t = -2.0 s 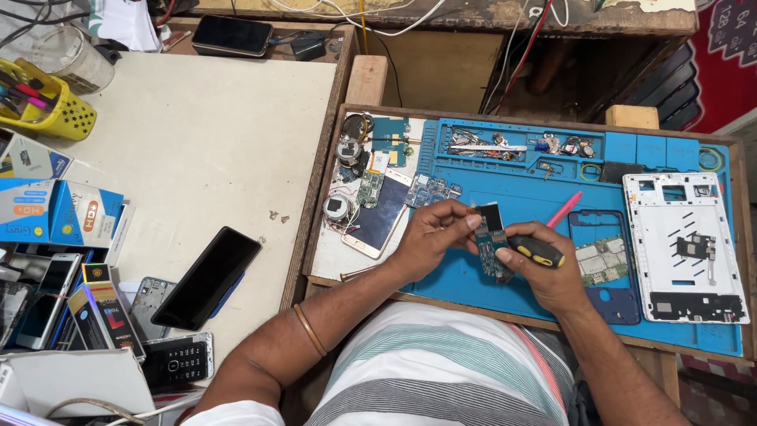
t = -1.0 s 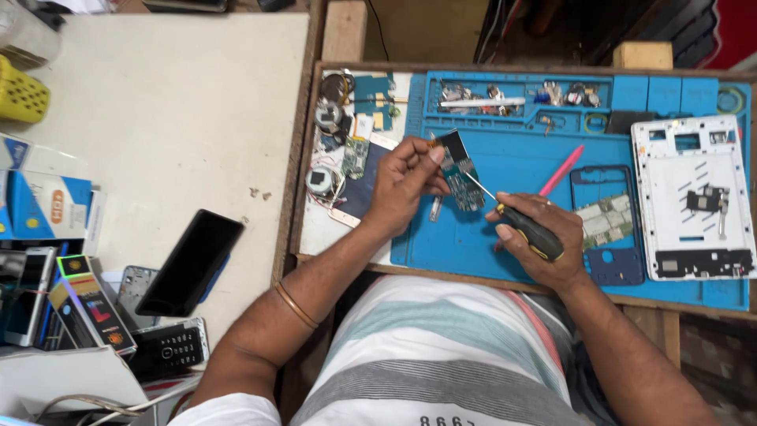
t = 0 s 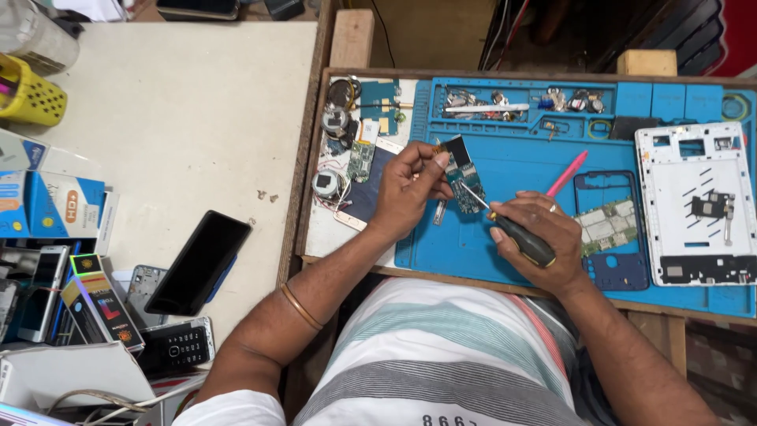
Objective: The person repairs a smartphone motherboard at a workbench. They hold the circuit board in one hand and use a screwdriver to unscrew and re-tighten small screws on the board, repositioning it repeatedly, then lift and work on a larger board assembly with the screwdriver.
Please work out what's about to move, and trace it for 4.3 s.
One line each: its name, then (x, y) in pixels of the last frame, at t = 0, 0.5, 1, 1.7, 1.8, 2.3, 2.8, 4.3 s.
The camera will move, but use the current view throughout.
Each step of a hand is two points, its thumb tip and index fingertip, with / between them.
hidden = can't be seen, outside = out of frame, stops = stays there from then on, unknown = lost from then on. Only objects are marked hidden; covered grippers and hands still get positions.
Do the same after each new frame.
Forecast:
black and yellow screwdriver: (510, 227) (525, 222) (531, 218) (534, 213) (536, 211) (538, 201) (540, 194) (535, 206)
right hand: (494, 231)/(494, 206) (505, 224)/(506, 205) (508, 221)/(512, 202) (510, 216)/(516, 200) (512, 215)/(520, 197) (499, 231)/(523, 187) (503, 221)/(528, 177) (510, 219)/(523, 184)

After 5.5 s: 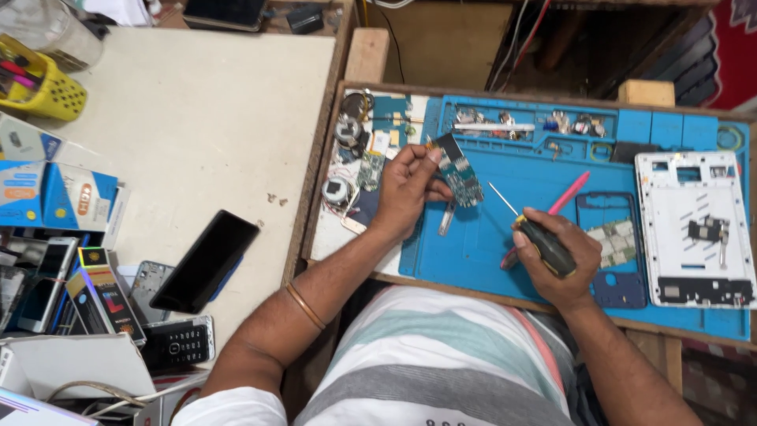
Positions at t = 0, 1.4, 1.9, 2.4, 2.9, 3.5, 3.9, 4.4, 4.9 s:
black and yellow screwdriver: (533, 232) (513, 238) stops
right hand: (518, 234)/(528, 211) (498, 239)/(502, 219) stops

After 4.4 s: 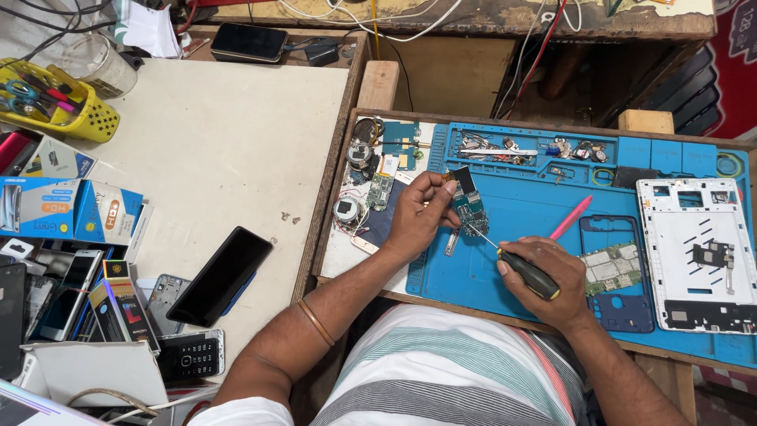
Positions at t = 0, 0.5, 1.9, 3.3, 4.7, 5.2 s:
teal phone motherboard with black patch: (467, 201) (468, 201) (470, 205) (451, 213) (466, 211) (463, 209)
black and yellow screwdriver: (516, 263) (520, 264) (524, 261) (531, 265) (527, 257) (527, 254)
left hand: (451, 186)/(452, 192) (450, 185)/(452, 191) (454, 188)/(458, 193) (431, 201)/(436, 202) (446, 220)/(447, 192) (438, 211)/(443, 198)
right hand: (502, 267)/(505, 248) (505, 266)/(507, 248) (506, 262)/(511, 243) (519, 266)/(525, 252) (515, 260)/(522, 244) (514, 257)/(520, 241)

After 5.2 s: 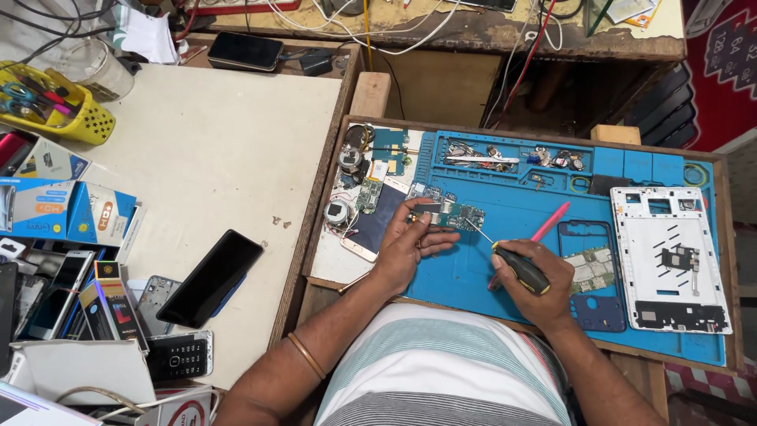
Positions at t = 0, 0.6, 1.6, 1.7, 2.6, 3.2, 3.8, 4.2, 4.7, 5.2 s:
teal phone motherboard with black patch: (450, 214) (447, 215) (466, 244) (468, 242) (472, 237) stops
black and yellow screwdriver: (510, 258) (510, 259) (509, 251) (511, 250) (514, 247) (514, 246) (517, 245) (520, 240) (519, 241) (514, 243)
left hand: (425, 216)/(430, 204) (422, 217)/(427, 205) (450, 245)/(454, 226) (450, 244)/(455, 225) (448, 245)/(451, 207) (447, 238)/(446, 217) (447, 236)/(448, 210) (443, 233)/(447, 208) (444, 235)/(448, 209) (449, 245)/(449, 212)
right hand: (497, 261)/(503, 245) (497, 262)/(504, 247) (492, 262)/(498, 239) (494, 260)/(500, 238) (495, 258)/(504, 235) (496, 257)/(504, 235) (498, 253)/(508, 232) (501, 250)/(510, 229) (500, 251)/(510, 229) (496, 253)/(504, 230)

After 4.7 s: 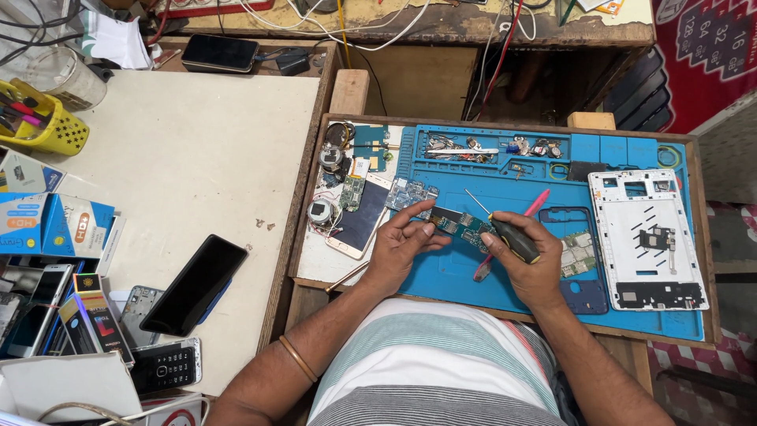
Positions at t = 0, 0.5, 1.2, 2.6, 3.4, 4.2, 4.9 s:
teal phone motherboard with black patch: (462, 225) (460, 228) (457, 239) (445, 212) (452, 222) (444, 212) (444, 207)
black and yellow screwdriver: (504, 230) (499, 232) (496, 233) (494, 254) (505, 223) (509, 251) (495, 251)
right hand: (486, 241)/(494, 219) (481, 243)/(488, 221) (480, 245)/(485, 222) (480, 256)/(485, 241) (487, 240)/(498, 212) (495, 251)/(502, 238) (482, 253)/(483, 238)

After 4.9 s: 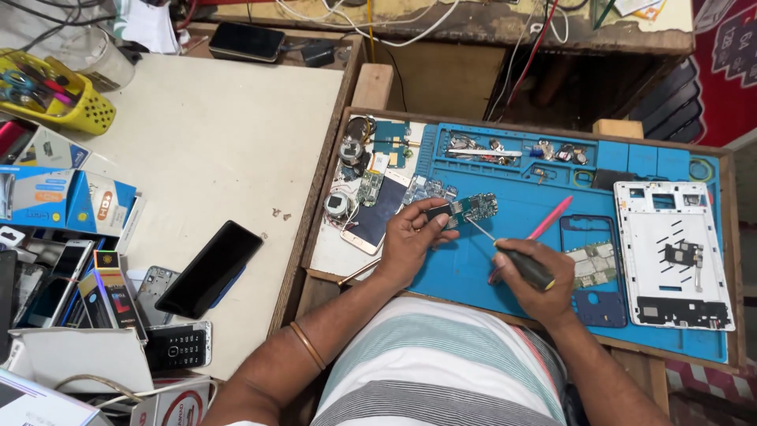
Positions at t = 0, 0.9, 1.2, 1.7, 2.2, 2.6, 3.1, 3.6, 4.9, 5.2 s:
teal phone motherboard with black patch: (462, 209) (476, 232) (476, 234) (474, 237) (463, 223) (474, 237) (473, 241) (472, 230) stops
black and yellow screwdriver: (513, 257) (522, 235) (523, 235) (519, 241) (524, 239) (525, 241) (525, 244) (524, 239) stops
left hand: (444, 220)/(446, 201) (454, 232)/(462, 218) (455, 234)/(461, 222) (457, 236)/(461, 231) (446, 222)/(450, 219) (454, 233)/(459, 229) (442, 221)/(460, 228) (454, 239)/(460, 214) stops
right hand: (500, 258)/(502, 243) (506, 244)/(510, 224) (506, 245)/(509, 225) (501, 250)/(506, 230) (505, 246)/(514, 227) (507, 248)/(515, 229) (505, 248)/(514, 233) (505, 242)/(513, 226) stops

